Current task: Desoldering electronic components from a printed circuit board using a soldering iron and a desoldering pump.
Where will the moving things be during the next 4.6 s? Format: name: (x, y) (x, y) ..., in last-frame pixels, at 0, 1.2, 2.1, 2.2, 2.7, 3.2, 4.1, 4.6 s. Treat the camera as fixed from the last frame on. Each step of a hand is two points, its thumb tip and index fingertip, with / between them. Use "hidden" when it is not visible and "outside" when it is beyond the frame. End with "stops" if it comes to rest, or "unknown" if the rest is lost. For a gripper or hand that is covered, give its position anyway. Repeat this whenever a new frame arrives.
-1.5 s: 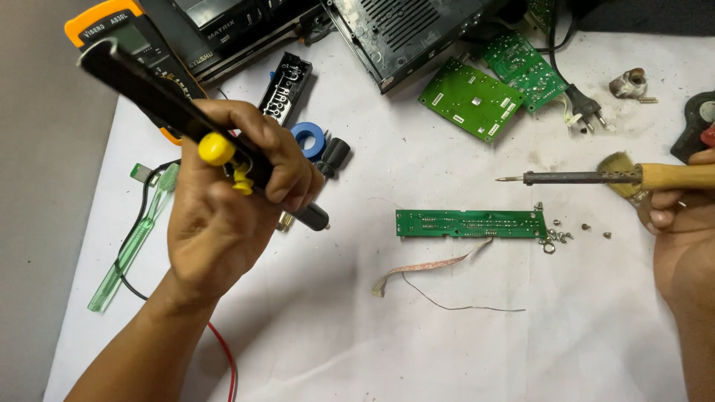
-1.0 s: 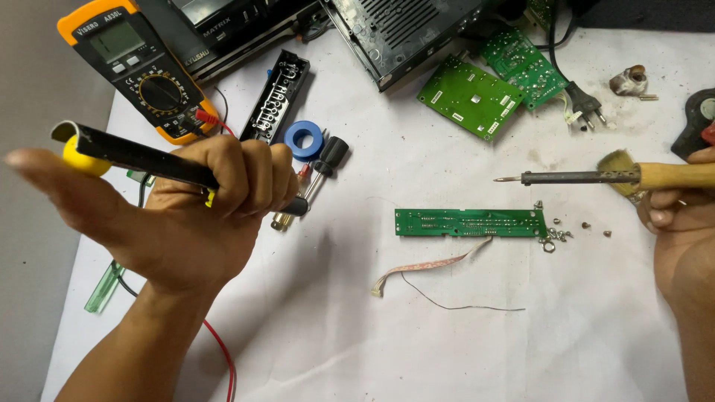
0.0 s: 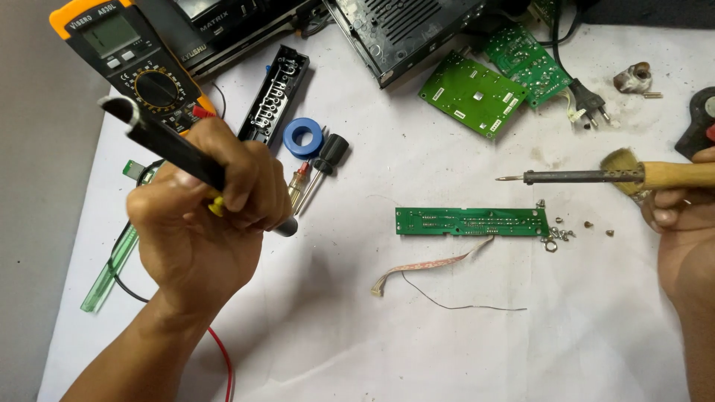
black and yellow desoldering pump: (207, 171) (211, 161) (219, 181) (210, 182) (240, 171) (306, 203) (321, 240) (321, 240)
wooden-handled soldering iron: (640, 175) (642, 176) (640, 177) (638, 177) (638, 177) (637, 178) (642, 172) (681, 158)
left hand: (205, 188)/(228, 202) (204, 166)/(231, 161) (93, 188)/(236, 215) (109, 151)/(226, 216) (241, 174)/(260, 173) (329, 175)/(340, 155) (253, 130)/(236, 141) (306, 149)/(301, 144)
right hand: outside/(694, 163) outside/(698, 164) outside/(696, 166) outside/(693, 166) outside/(694, 164) outside/(690, 165) (670, 213)/(705, 162) outside

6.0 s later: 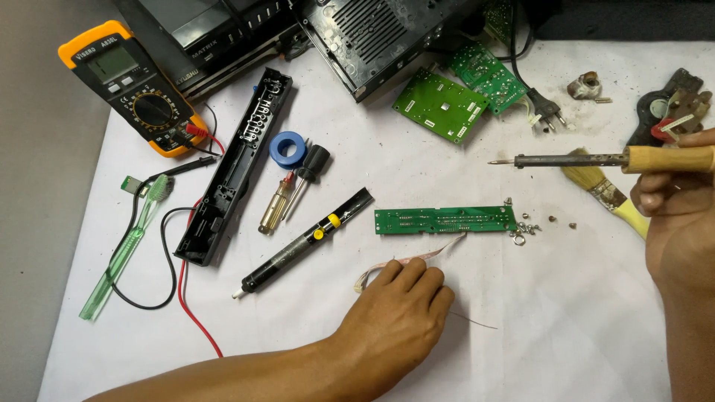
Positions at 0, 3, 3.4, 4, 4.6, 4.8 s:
wooden-handled soldering iron: (626, 160) hidden (605, 203) (599, 224) (569, 245) (573, 241)
thin piece of solder wire: (456, 314) hidden hidden hidden (431, 221) (433, 222)
left hand: (428, 303)/(431, 306) (389, 196)/(391, 190) (398, 218)/(401, 212) (410, 258)/(424, 252) (408, 227)/(415, 218) (416, 236)/(415, 222)

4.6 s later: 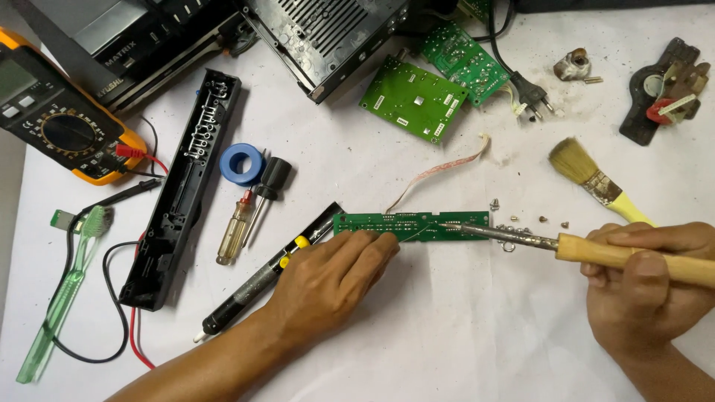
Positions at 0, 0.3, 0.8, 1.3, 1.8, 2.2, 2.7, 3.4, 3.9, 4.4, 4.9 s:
wooden-handled soldering iron: (562, 247) (566, 241) (579, 230) (563, 238) (559, 239) (555, 245) (553, 246) stops
thin piece of solder wire: (409, 238) (412, 240) (397, 247) (410, 254) (409, 238) (411, 243) (411, 241) (411, 235) stops
left hand: (385, 247)/(392, 237) (394, 257)/(392, 241) (384, 256)/(378, 242) (397, 258)/(393, 233) (385, 241)/(388, 230) (395, 249)/(393, 234) (392, 247)/(390, 237) (387, 237)/(391, 224) stops
right hand: (641, 246)/(627, 250) (642, 237)/(632, 243) (667, 232)/(652, 232) (640, 237)/(627, 240) (634, 237)/(620, 241) (632, 244)/(614, 245) (628, 245)/(612, 245) (627, 245)/(608, 246) (625, 247)/(611, 244) (624, 249)/(608, 247) (627, 258)/(613, 247)

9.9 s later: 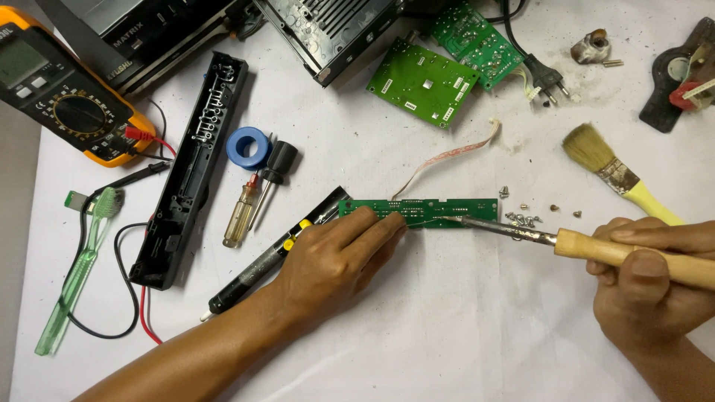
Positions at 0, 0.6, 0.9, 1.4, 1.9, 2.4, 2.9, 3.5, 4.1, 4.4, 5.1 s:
wooden-handled soldering iron: (560, 242) (558, 244) (556, 245) (559, 245) (561, 244) (557, 244) (556, 244) (564, 243) (591, 231) (619, 224) (655, 165)
thin piece of solder wire: (419, 224) (418, 225) (418, 225) (419, 225) (418, 224) (417, 224) (417, 223) (417, 222) (415, 229) (419, 233) (436, 288)
left hand: (398, 232)/(400, 216) (397, 233)/(401, 218) (397, 232)/(401, 217) (398, 233)/(400, 217) (398, 233)/(400, 216) (396, 232)/(399, 216) (396, 233)/(399, 216) (396, 232)/(399, 216) (399, 237)/(400, 220) (398, 240)/(399, 229) (406, 300)/(421, 283)
right hand: (646, 253)/(633, 244) (643, 258)/(629, 249) (637, 256)/(627, 245) (646, 261)/(632, 248) (646, 262)/(629, 248) (642, 255)/(625, 246) (641, 256)/(629, 244) (654, 256)/(639, 248) (673, 242)/(662, 233) outside/(686, 224) outside/(710, 178)

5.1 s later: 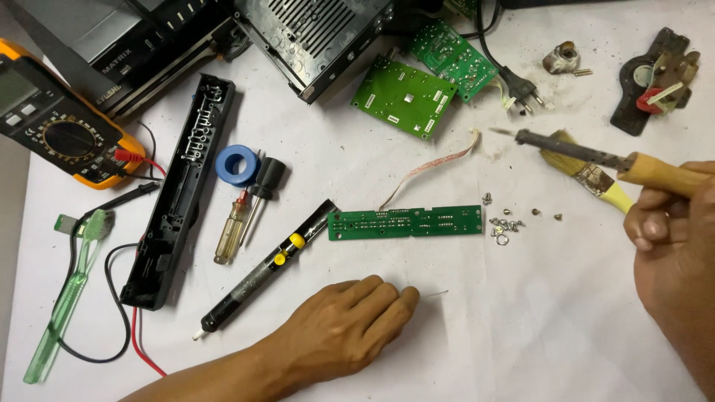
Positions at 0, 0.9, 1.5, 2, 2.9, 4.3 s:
wooden-handled soldering iron: (630, 168) (611, 200) (595, 214) (634, 201) (558, 221) (557, 223)
thin piece of solder wire: (427, 295) (419, 270) (412, 257) (412, 262) (418, 265) (406, 224)
left hand: (398, 308)/(412, 291) (361, 272)/(395, 267) (373, 263)/(388, 258) (376, 266)/(391, 261) (379, 268)/(398, 265) (377, 230)/(384, 232)
right hand: (704, 179)/(682, 179) (699, 194)/(680, 195) (689, 206)/(665, 214) (693, 218)/(687, 202) (642, 218)/(622, 214) (643, 220)/(618, 219)

